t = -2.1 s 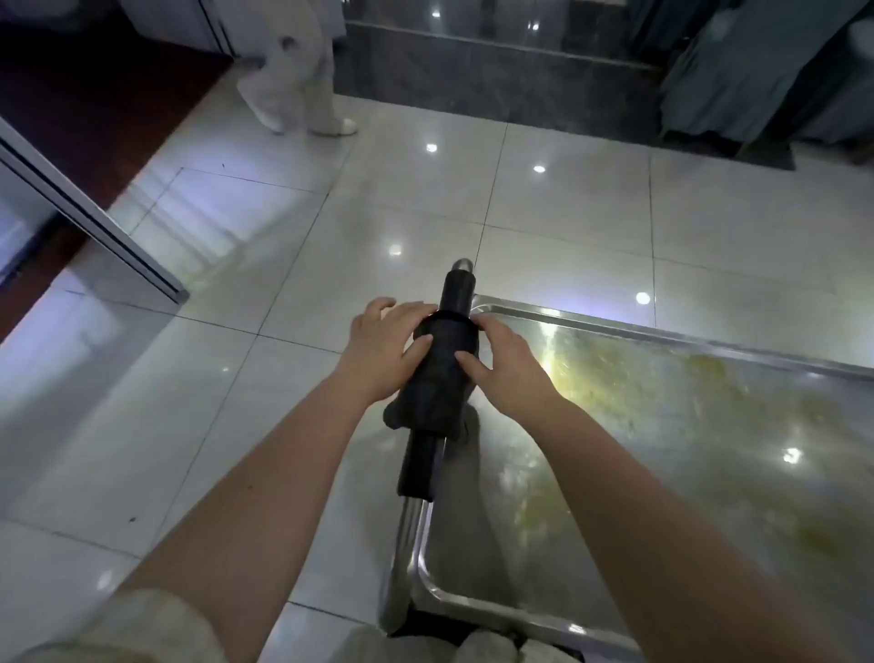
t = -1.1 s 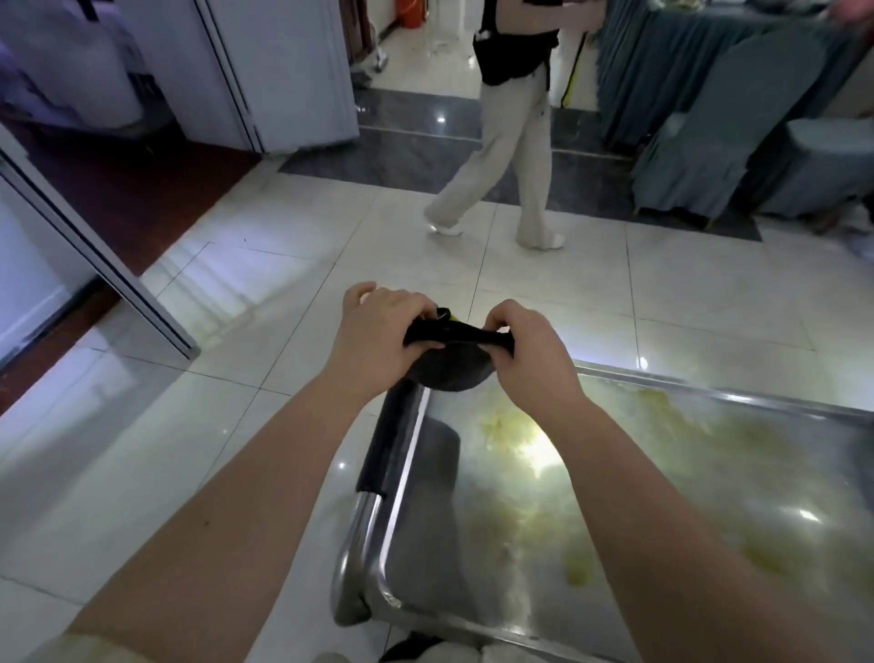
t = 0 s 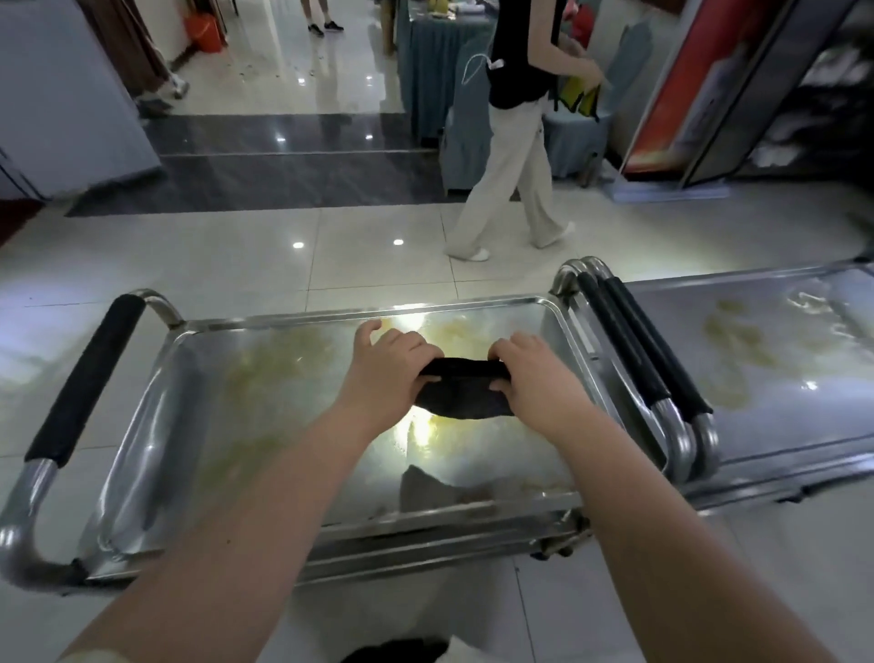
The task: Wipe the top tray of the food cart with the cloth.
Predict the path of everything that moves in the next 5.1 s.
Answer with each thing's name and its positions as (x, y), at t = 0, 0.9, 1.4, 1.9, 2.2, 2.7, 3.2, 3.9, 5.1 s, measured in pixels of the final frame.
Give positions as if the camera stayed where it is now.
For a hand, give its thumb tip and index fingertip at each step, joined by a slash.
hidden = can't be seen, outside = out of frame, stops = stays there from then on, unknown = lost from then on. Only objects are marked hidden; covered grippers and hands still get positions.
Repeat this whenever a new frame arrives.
dark grey cleaning cloth: (464, 387) (564, 471) (567, 451) (583, 430) (507, 445) (494, 437) (572, 395) (550, 371) (468, 354)
left hand: (428, 368)/(435, 358) (539, 448)/(544, 439) (469, 432)/(462, 411) (447, 429)/(438, 404) (438, 430)/(439, 405) (430, 425)/(432, 396) (423, 394)/(424, 372) (414, 388)/(408, 366) (397, 360)/(391, 338)
right hand: (493, 378)/(492, 362) (601, 449)/(588, 438) (540, 461)/(538, 421) (542, 430)/(548, 398) (470, 464)/(471, 421) (450, 448)/(458, 406) (537, 390)/(546, 367) (512, 364)/(527, 343) (436, 356)/(439, 333)

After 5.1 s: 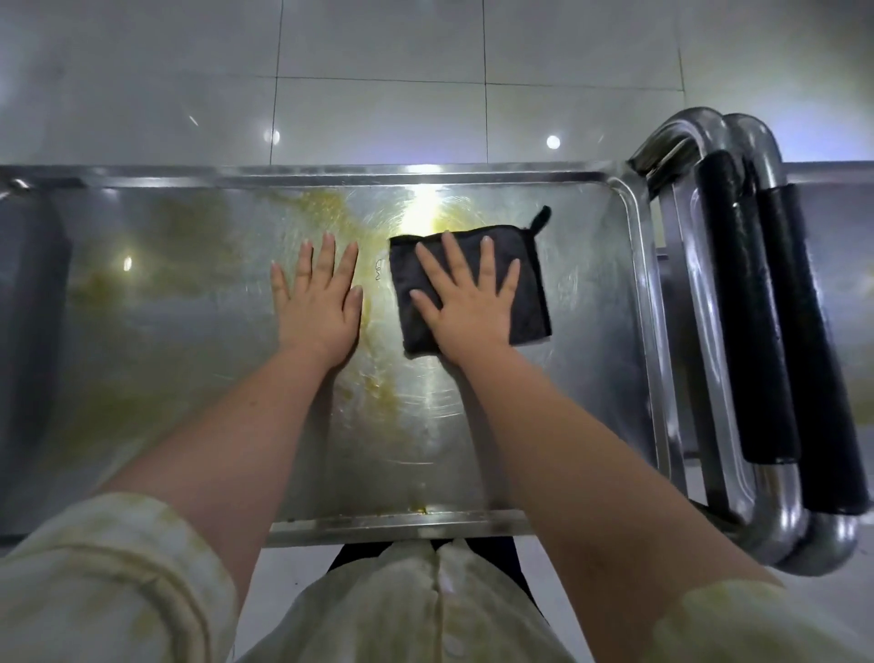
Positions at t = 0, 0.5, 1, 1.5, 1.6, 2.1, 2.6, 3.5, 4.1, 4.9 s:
dark grey cleaning cloth: (468, 290) (471, 250) (591, 227) (509, 219) (588, 229) (437, 235) (448, 429) (445, 455) (562, 446) (504, 391)
right hand: (415, 289)/(426, 243) (413, 245)/(429, 203) (539, 203)/(568, 173) (456, 214)/(471, 174) (535, 210)/(559, 175) (379, 237)/(395, 195) (392, 433)/(403, 382) (384, 459)/(404, 406) (503, 443)/(527, 394) (449, 398)/(462, 350)

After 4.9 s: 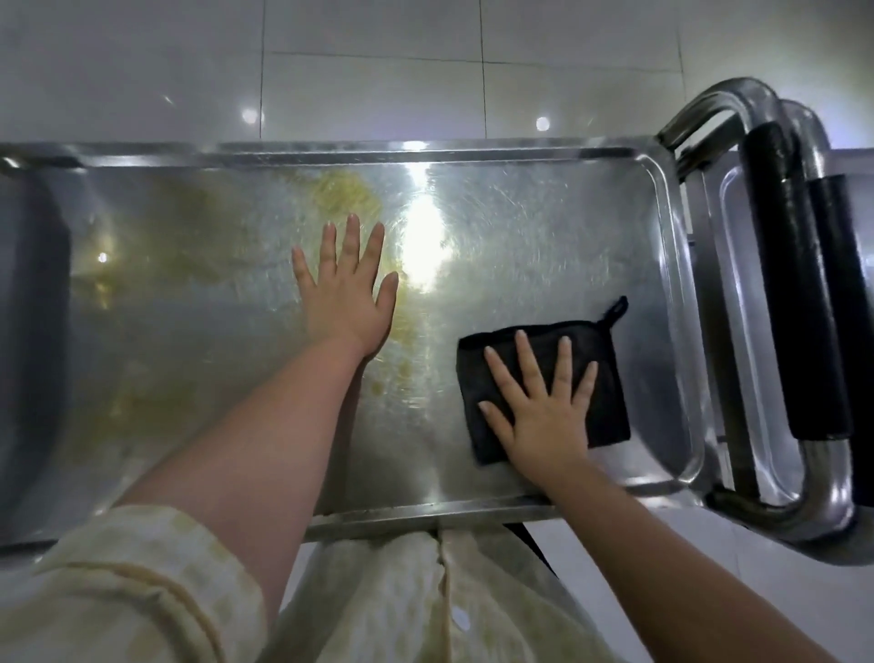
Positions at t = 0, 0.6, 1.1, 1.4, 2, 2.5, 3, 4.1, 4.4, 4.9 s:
dark grey cleaning cloth: (542, 390) (523, 389) (566, 203) (600, 378) (609, 217) (625, 335) (547, 347) (501, 387) (276, 415) (474, 416)
left hand: (389, 270)/(372, 224) (394, 269)/(377, 224) (407, 276)/(389, 228) (401, 265)/(388, 223) (409, 266)/(393, 225) (407, 266)/(389, 223) (407, 267)/(391, 227) (215, 303)/(214, 257) (207, 293)/(205, 246) (212, 282)/(209, 235)
right hand: (486, 397)/(496, 348) (464, 402)/(476, 351) (512, 199)/(531, 158) (545, 390)/(555, 339) (555, 219)/(573, 176) (573, 340)/(585, 288) (488, 355)/(499, 303) (450, 378)/(480, 331) (208, 430)/(235, 372) (423, 407)/(456, 359)

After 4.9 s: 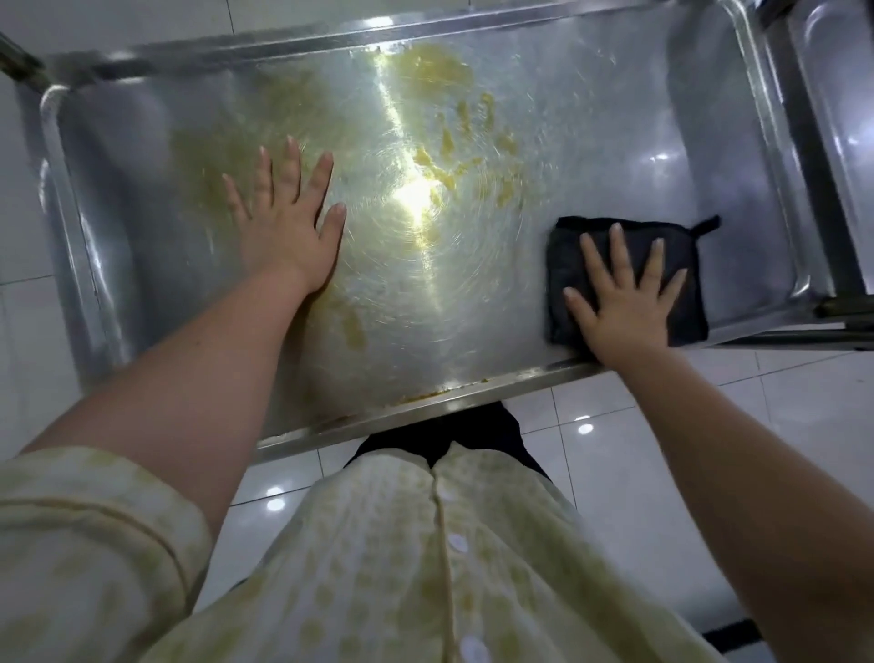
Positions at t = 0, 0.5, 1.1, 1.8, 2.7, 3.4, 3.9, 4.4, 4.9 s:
dark grey cleaning cloth: (625, 283) (578, 301) (439, 269) (401, 204) (462, 135) (369, 103) (576, 68) (431, 118) (417, 171)
left hand: (338, 201)/(319, 154) (334, 202)/(318, 155) (321, 198)/(315, 149) (305, 195)/(286, 132) (326, 191)/(303, 143) (298, 162)/(267, 114) (301, 160)/(267, 107) (298, 156)/(267, 104) (290, 154)/(266, 103)
right hand: (570, 287)/(592, 236) (525, 318)/(537, 259) (386, 290)/(385, 233) (340, 225)/(344, 170) (403, 147)/(411, 97) (310, 112)/(315, 62) (520, 57)/(545, 16) (374, 133)/(381, 81) (361, 175)/(370, 122)

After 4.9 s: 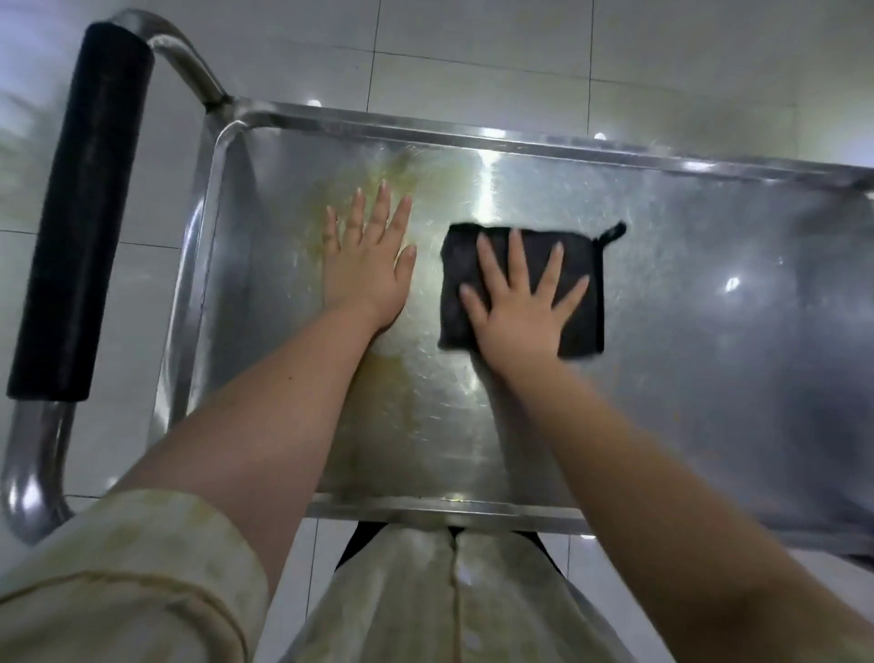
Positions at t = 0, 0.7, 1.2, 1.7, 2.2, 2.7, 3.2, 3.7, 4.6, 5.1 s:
dark grey cleaning cloth: (522, 290) (502, 420) (504, 248) (536, 438) (616, 255) (634, 440) (456, 378) (322, 366) (453, 418) (467, 434)
left hand: (407, 242)/(400, 193) (408, 239)/(401, 193) (408, 242)/(405, 194) (411, 240)/(405, 192) (413, 242)/(404, 196) (414, 243)/(407, 195) (421, 315)/(421, 274) (365, 371)/(347, 316) (522, 413)/(482, 356) (537, 432)/(498, 377)
right hand: (468, 281)/(491, 234) (442, 424)/(459, 371) (445, 249)/(467, 199) (480, 454)/(494, 398) (559, 248)/(583, 203) (573, 441)/(593, 392) (470, 368)/(477, 314) (539, 360)/(542, 314) (548, 376)/(556, 329) (573, 421)/(584, 372)

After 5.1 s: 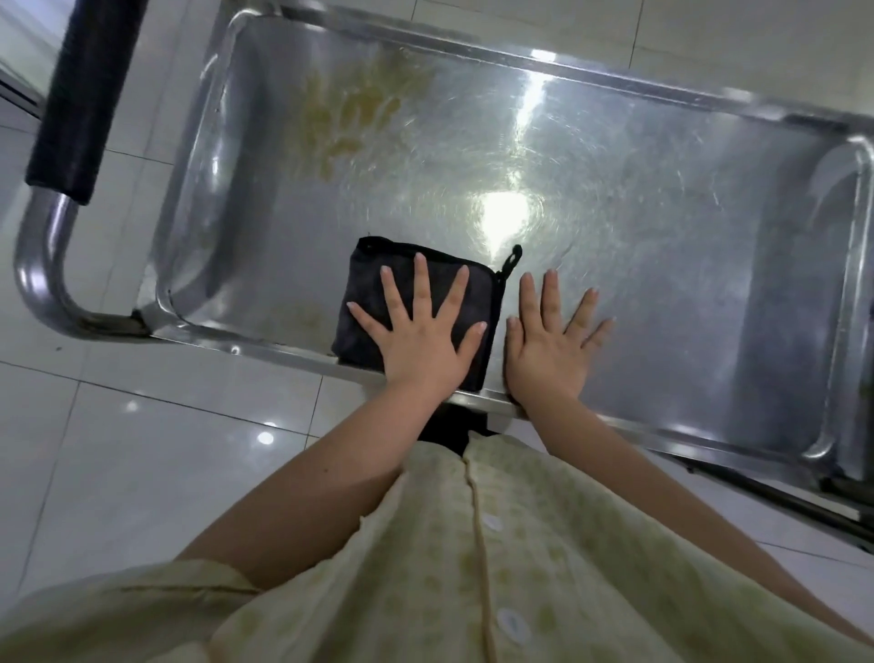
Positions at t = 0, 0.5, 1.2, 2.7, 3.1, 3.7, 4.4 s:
dark grey cleaning cloth: (419, 313) (299, 291) (275, 285) (372, 221) (306, 126) (253, 110) (412, 122)
left hand: (482, 319)/(454, 266) (357, 294)/(327, 245) (338, 284)/(308, 233) (436, 229)/(411, 174) (375, 119)/(342, 78) (322, 110)/(287, 71) (480, 129)/(454, 81)
right hand: (519, 317)/(537, 277) (516, 316)/(536, 274) (503, 309)/(522, 267) (470, 221)/(485, 178) (470, 223)/(495, 181) (469, 220)/(501, 182) (498, 203)/(537, 162)

